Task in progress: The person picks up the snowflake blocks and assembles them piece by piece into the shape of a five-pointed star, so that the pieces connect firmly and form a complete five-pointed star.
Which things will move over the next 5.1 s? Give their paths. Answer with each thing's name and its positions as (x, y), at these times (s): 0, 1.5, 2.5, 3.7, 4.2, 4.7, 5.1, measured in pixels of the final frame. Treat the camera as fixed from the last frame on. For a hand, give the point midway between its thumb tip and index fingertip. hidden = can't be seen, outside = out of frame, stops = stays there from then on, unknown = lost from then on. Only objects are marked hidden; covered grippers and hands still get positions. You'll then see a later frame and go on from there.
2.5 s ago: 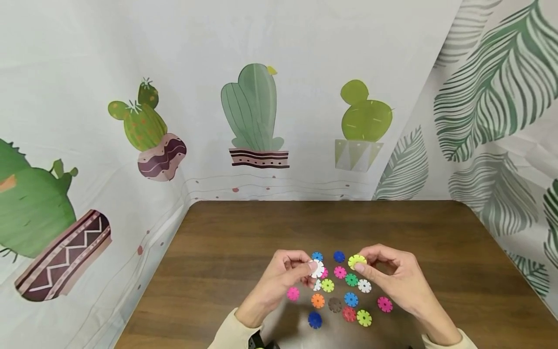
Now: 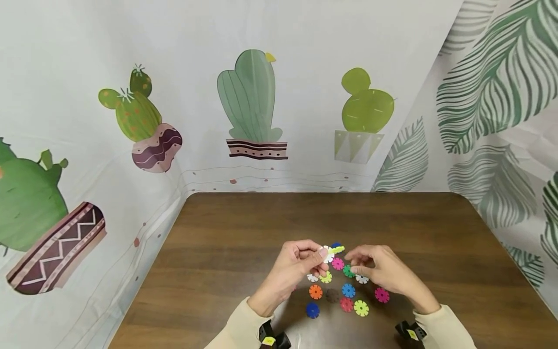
yellow-green snowflake block: (337, 250) (328, 238) (332, 240) (334, 246) (333, 244) (332, 242) (329, 246)
white snowflake block: (362, 278) (354, 257) (347, 252) (338, 254) (338, 253) (338, 249) (336, 257)
right hand: (351, 266) (354, 261) (351, 253) (342, 259) stops

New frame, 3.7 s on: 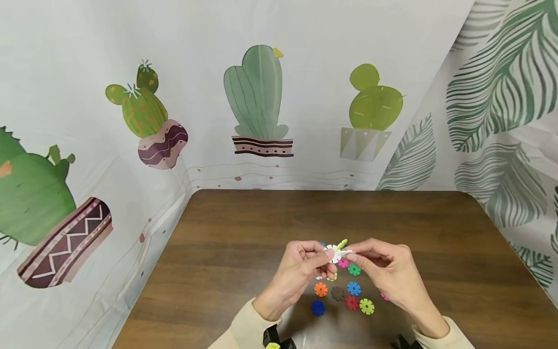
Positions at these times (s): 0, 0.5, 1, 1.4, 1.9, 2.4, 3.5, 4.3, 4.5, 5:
white snowflake block: (333, 254) (335, 253) (336, 250) (329, 254) (323, 247) (321, 248) (321, 246) (320, 246) (319, 244) (282, 238)
yellow-green snowflake block: (342, 244) (344, 243) (344, 240) (340, 247) (332, 240) (330, 240) (332, 240) (332, 239) (329, 239) (291, 237)
white snowflake block: (346, 252) (345, 251) (345, 248) (344, 255) (339, 250) (338, 249) (334, 248) (334, 248) (333, 246) hidden
pink snowflake block: (385, 297) (385, 297) (385, 297) (385, 297) (385, 297) (385, 291) (382, 285) (376, 272) stops
left hand: (334, 258) (335, 257) (339, 251) (344, 253) (339, 249) (337, 243) (333, 242) (333, 242) (330, 240) (293, 239)
right hand: (349, 258) (347, 258) (345, 254) (346, 257) (378, 272) (383, 285) (380, 290) (376, 277) stops

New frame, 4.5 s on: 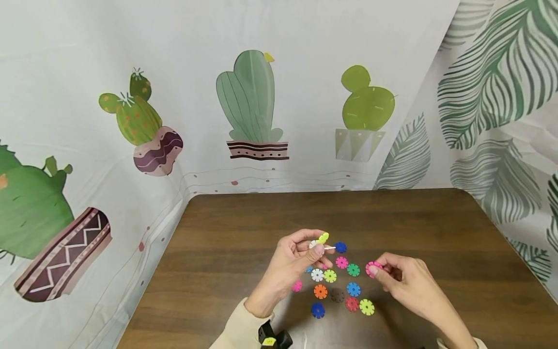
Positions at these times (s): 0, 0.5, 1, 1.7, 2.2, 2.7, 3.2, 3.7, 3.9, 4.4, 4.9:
white snowflake block: (314, 245) (279, 241) (273, 241) (265, 241) stops
yellow-green snowflake block: (323, 238) (287, 239) (272, 241) stops
white snowflake block: (330, 247) hidden hidden (267, 247) stops
pink snowflake block: (373, 269) (375, 269) (377, 267) (378, 264) (371, 262) (357, 271) (355, 267) (352, 271) (353, 275) (348, 269) (340, 265)
pink snowflake block: (297, 286) (297, 286) (297, 286) (300, 287) (323, 263) (335, 265) (337, 266) (335, 270) (337, 275) (335, 268) (337, 269)
left hand: (327, 242) (291, 242) (285, 244) (296, 290) (325, 275) (336, 277) (341, 279) (341, 283) (343, 287) (341, 280) (334, 272)
right hand: (374, 275) (376, 275) (377, 272) (379, 270) (370, 268) (357, 278) (353, 274) (351, 280) (353, 285) (351, 276) (355, 273)

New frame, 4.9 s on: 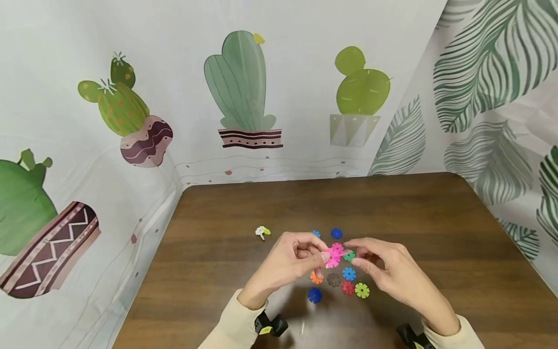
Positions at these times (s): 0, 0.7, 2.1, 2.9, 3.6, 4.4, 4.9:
pink snowflake block: (336, 253) (338, 249) (332, 234) (336, 238) (339, 241) (316, 230) (284, 245)
pink snowflake block: (332, 259) (328, 254) (323, 245) (329, 250) (331, 254) (310, 242) (279, 255)
yellow-green snowflake block: (362, 290) (362, 291) (362, 254) (346, 250) (343, 252) (322, 238) (289, 251)
left hand: (330, 260) (327, 256) (323, 247) (327, 253) (331, 257) (309, 245) (279, 258)
right hand: (350, 260) (364, 295) (363, 256) (344, 253) (348, 252) (349, 261) (348, 275)

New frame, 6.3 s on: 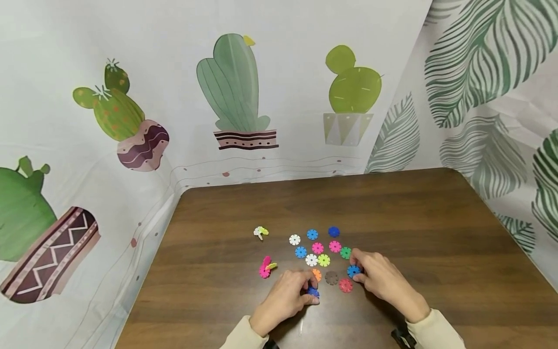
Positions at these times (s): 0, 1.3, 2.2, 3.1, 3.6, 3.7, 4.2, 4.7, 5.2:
light blue snowflake block: (353, 271) (335, 266) (357, 255) (359, 253) (352, 260) (351, 258) (343, 264) (343, 269) (352, 278)
dark blue snowflake block: (313, 294) (324, 266) (343, 253) (346, 253) (346, 251) (346, 249) (345, 251) (351, 258) (357, 266)
orange snowflake block: (316, 275) (316, 275) (316, 275) (322, 263) (330, 262) (330, 261) (328, 261) (334, 265) (340, 273)
left hand: (319, 298) (323, 268) (284, 246) (327, 269) (332, 268) (331, 268) (330, 269) (333, 270) (339, 279)
right hand: (353, 274) (334, 271) (355, 261) (357, 262) (349, 270) (346, 270) (354, 255) (352, 261) (358, 276)

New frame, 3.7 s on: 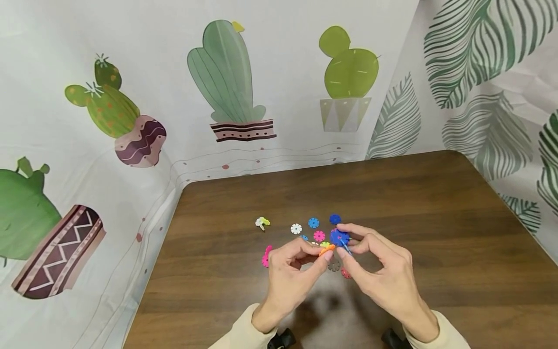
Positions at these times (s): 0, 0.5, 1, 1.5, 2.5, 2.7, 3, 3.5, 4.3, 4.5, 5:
yellow-green snowflake block: (266, 222) (266, 222) (266, 222) (266, 222) (266, 222) (266, 222) (266, 222) (266, 222) (286, 238) (296, 248) (327, 287)
white snowflake block: (262, 228) (262, 228) (262, 228) (262, 228) (262, 228) (262, 228) (262, 228) (262, 228) (290, 230) (297, 239) (332, 279)
pink snowflake block: (266, 261) (266, 261) (266, 261) (266, 261) (266, 261) (266, 261) (266, 261) (273, 267) (283, 276) (291, 284) hidden
yellow-green snowflake block: (274, 255) (274, 255) (274, 255) (274, 255) (274, 255) (274, 255) (274, 255) (279, 263) (286, 274) (292, 290) (312, 337)
light blue snowflake block: (344, 246) (337, 253) (338, 259) (344, 268) (345, 271) (342, 273) (341, 276) (353, 260) (361, 277) (355, 292) (347, 303)
dark blue snowflake block: (339, 238) (338, 239) (345, 247) (350, 257) (351, 260) (349, 260) (348, 260) (360, 247) (363, 264) (359, 281) (356, 295)
orange snowflake block: (327, 250) (325, 250) (331, 253) (337, 260) (337, 263) (338, 264) (340, 265) (347, 251) (355, 270) (349, 285) (346, 293)
left hand: (329, 257) (327, 258) (330, 259) (336, 268) (335, 270) (336, 272) (337, 272) (325, 247) (300, 261) (308, 274) (337, 322)
right hand: (344, 258) (351, 243) (349, 249) (356, 264) (357, 266) (355, 267) (353, 265) (362, 251) (365, 267) (361, 284) (355, 300)

